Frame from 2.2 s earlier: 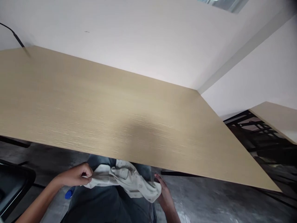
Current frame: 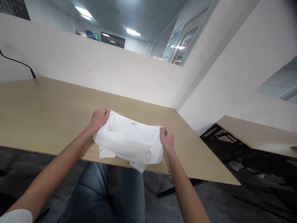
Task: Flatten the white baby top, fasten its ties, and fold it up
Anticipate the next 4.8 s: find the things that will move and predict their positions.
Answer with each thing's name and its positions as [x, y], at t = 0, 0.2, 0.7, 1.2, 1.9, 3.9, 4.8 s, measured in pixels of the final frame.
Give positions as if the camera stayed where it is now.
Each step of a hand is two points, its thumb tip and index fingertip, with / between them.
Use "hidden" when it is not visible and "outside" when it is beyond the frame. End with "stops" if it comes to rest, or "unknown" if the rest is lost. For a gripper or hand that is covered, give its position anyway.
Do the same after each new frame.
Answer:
white patterned baby top: [131, 140] [130, 133] [128, 131] [130, 129] [132, 130] [131, 125] [130, 125]
left hand: [109, 110]/[107, 116] [109, 112]/[109, 114] [111, 111]/[107, 115] [116, 105]/[114, 109] [119, 117]/[117, 119] [114, 119]/[113, 119] [117, 117]/[115, 119]
right hand: [161, 127]/[159, 131] [154, 122]/[156, 128] [153, 125]/[155, 129] [155, 122]/[154, 124] [148, 119]/[145, 119] [155, 129]/[156, 128] [152, 124]/[151, 122]

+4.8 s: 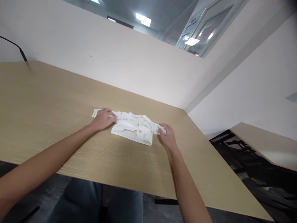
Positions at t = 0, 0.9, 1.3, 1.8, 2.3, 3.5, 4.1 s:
white patterned baby top: [133, 127] [133, 128] [134, 132] [133, 132] [135, 132] [133, 134] [133, 134]
left hand: [117, 117]/[115, 118] [117, 119]/[118, 118] [116, 118]/[118, 118] [117, 119]/[117, 117] [129, 131]/[126, 134] [116, 122]/[117, 117] [116, 122]/[116, 117]
right hand: [160, 129]/[159, 125] [133, 141]/[132, 144] [134, 149]/[139, 154] [130, 150]/[129, 147] [133, 139]/[133, 135] [139, 147]/[142, 146] [144, 149]/[135, 146]

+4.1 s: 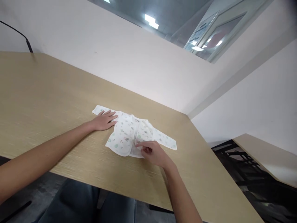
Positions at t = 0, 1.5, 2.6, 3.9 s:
left hand: [117, 121]/[118, 116] [117, 121]/[118, 114] [126, 125]/[127, 119] [117, 120]/[116, 114]
right hand: [145, 152]/[135, 148] [136, 143]/[136, 131] [144, 135]/[143, 128] [146, 132]/[149, 124]

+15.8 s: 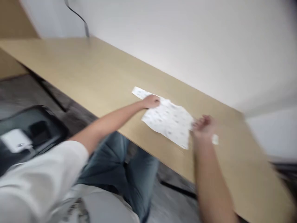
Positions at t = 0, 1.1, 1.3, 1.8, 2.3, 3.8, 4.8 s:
left hand: [158, 103]/[156, 105] [160, 102]/[153, 104] [163, 104]/[160, 105] [168, 116]/[167, 108] [167, 109]/[167, 110] stops

